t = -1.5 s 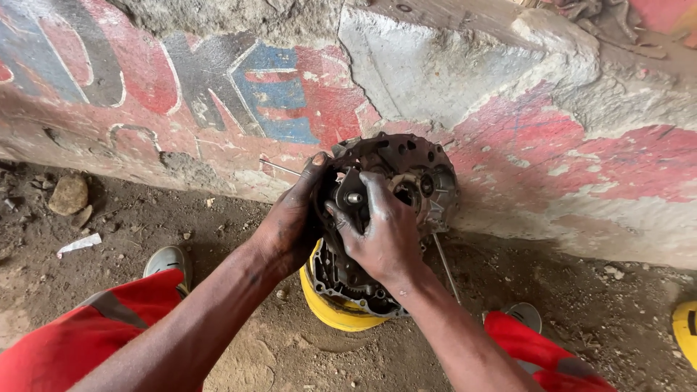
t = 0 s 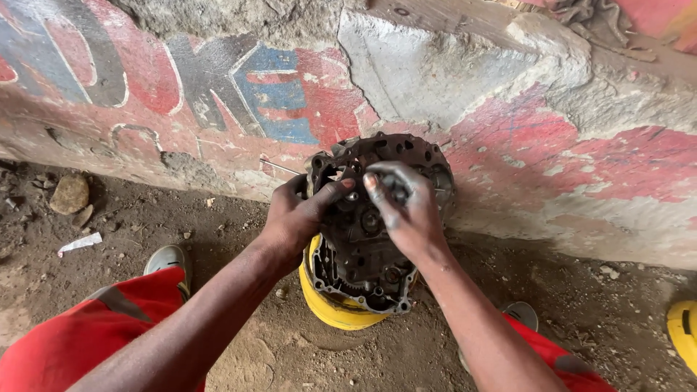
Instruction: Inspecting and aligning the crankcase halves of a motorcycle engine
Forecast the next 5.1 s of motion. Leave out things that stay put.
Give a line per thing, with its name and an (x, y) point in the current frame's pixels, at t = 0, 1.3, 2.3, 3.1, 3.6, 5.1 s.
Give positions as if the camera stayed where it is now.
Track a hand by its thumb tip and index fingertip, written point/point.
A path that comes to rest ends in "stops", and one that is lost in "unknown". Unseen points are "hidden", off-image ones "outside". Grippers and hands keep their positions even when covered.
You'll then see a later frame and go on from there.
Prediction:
grey metal crankcase half with bearing bores: (379, 205) (378, 203) (378, 199) (377, 201) (383, 201) (399, 139)
left hand: (369, 181)/(346, 188) (365, 177)/(341, 184) (367, 176)/(342, 188) (372, 184)/(350, 185) (352, 175)/(314, 198) (275, 146)/(301, 138)
right hand: (369, 181)/(369, 172) (359, 198)/(360, 154) (338, 208)/(343, 164) (435, 164)/(456, 143) (437, 198)/(446, 195) (583, 120)/(534, 124)

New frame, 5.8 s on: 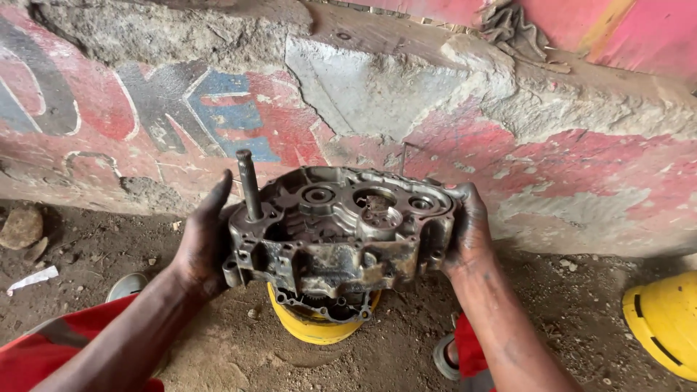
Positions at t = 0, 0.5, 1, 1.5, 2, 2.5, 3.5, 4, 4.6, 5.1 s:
grey metal crankcase half with bearing bores: (346, 229) (352, 267) (336, 274) (326, 253) (321, 242) (316, 237) (316, 234) (318, 236) (321, 236) (324, 238)
left hand: (217, 180)/(275, 184) (263, 239)/(304, 254) (271, 285)/(309, 278) (284, 285)/(303, 286) (297, 285)/(300, 286) (293, 278)/(296, 287) (300, 279)/(310, 279) (302, 282)/(312, 276) (307, 286)/(312, 285) (314, 291)/(317, 293)
right hand: (443, 185)/(425, 177) (464, 211)/(436, 192) (405, 186)/(398, 192) (360, 175)/(361, 152) (354, 172)/(346, 152) (349, 168)/(343, 152) (346, 165)/(339, 150) (347, 166)/(340, 150) (349, 168)/(340, 152) (343, 169)/(337, 153)

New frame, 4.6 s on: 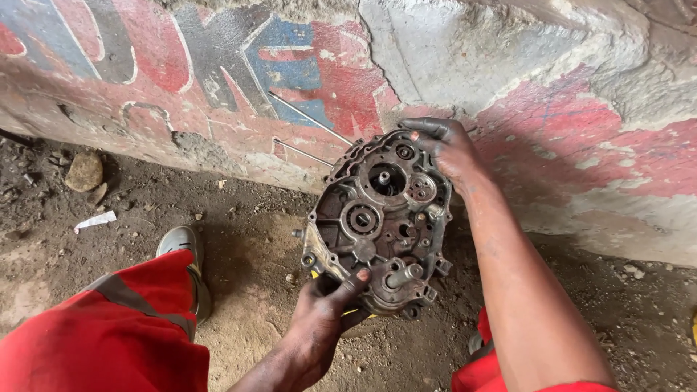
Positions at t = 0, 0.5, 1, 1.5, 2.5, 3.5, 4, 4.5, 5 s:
left hand: (366, 273)/(368, 271) (370, 277)/(370, 278) (371, 275)/(373, 276) (322, 239)/(308, 245) (348, 203)/(338, 230) (346, 203)/(339, 227) (373, 222)/(348, 230) (374, 216)/(351, 229) (373, 217)/(347, 225)
right hand: (414, 143)/(405, 124) (407, 143)/(402, 125) (409, 145)/(396, 122) (441, 190)/(460, 183) (444, 181)/(432, 200) (436, 183)/(422, 201) (441, 181)/(433, 192) (434, 176)/(430, 183) (408, 180)/(438, 140)

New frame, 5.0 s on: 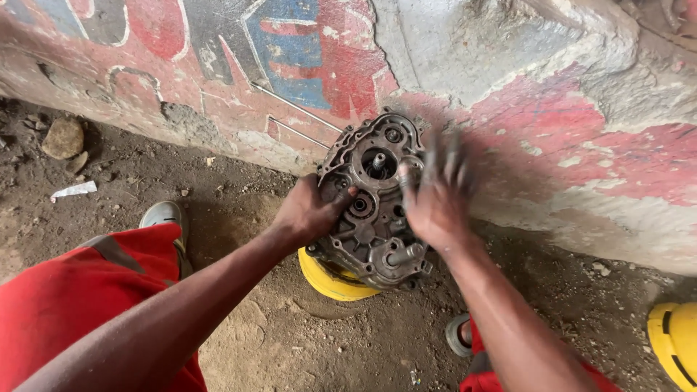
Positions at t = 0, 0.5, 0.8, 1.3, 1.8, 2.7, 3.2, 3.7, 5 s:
left hand: (368, 195)/(341, 203) (366, 193)/(347, 206) (360, 194)/(338, 209) (366, 194)/(344, 208) (370, 195)/(342, 206) (354, 184)/(344, 206) (358, 180)/(346, 207) (356, 180)/(339, 202) (375, 193)/(348, 213)
right hand: (405, 161)/(436, 123) (406, 166)/(438, 156) (422, 157)/(425, 165) (422, 158)/(425, 162) (418, 155)/(423, 157) (426, 173)/(442, 175) (424, 198)/(417, 204) (406, 207)/(415, 211) (411, 215)/(418, 214)

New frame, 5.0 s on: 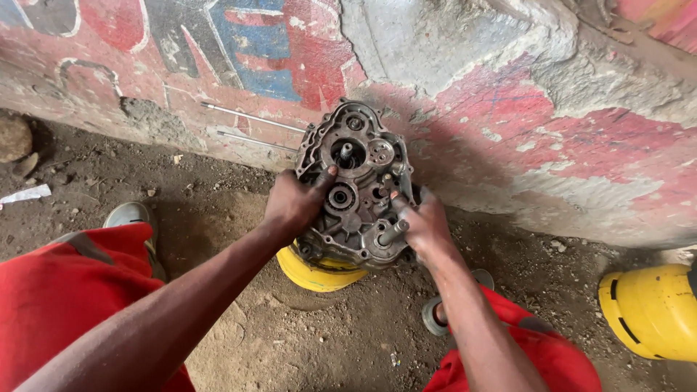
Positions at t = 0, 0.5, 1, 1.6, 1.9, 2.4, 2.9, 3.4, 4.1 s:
left hand: (347, 179)/(322, 201) (335, 179)/(313, 202) (341, 175)/(313, 200) (342, 180)/(317, 199) (337, 178)/(315, 204) (344, 179)/(313, 197) (348, 180)/(320, 198) (309, 241)/(311, 197) (347, 231)/(337, 204)

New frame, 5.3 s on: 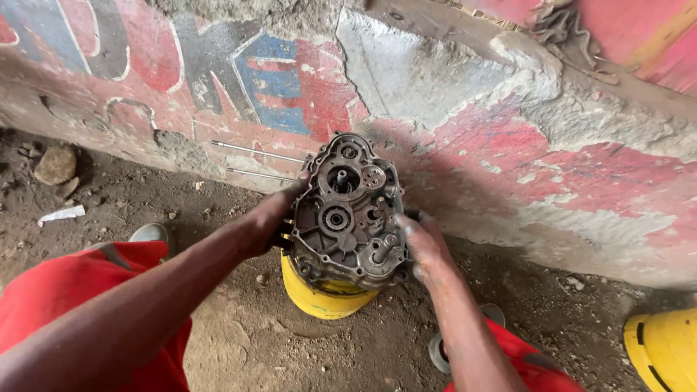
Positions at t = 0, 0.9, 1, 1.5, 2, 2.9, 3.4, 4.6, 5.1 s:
left hand: (311, 166)/(309, 200) (336, 193)/(325, 209) (335, 194)/(324, 210) (336, 192)/(326, 211) (333, 190)/(322, 207) (327, 191)/(314, 202) (326, 173)/(305, 179) (344, 174)/(333, 188) (335, 163)/(322, 187)
right hand: (392, 206)/(416, 207) (387, 220)/(395, 204) (388, 217)/(397, 202) (392, 219)/(402, 197) (391, 219)/(406, 203) (387, 204)/(410, 195) (403, 100)/(416, 77) (364, 120)/(379, 126) (379, 160)/(383, 173)

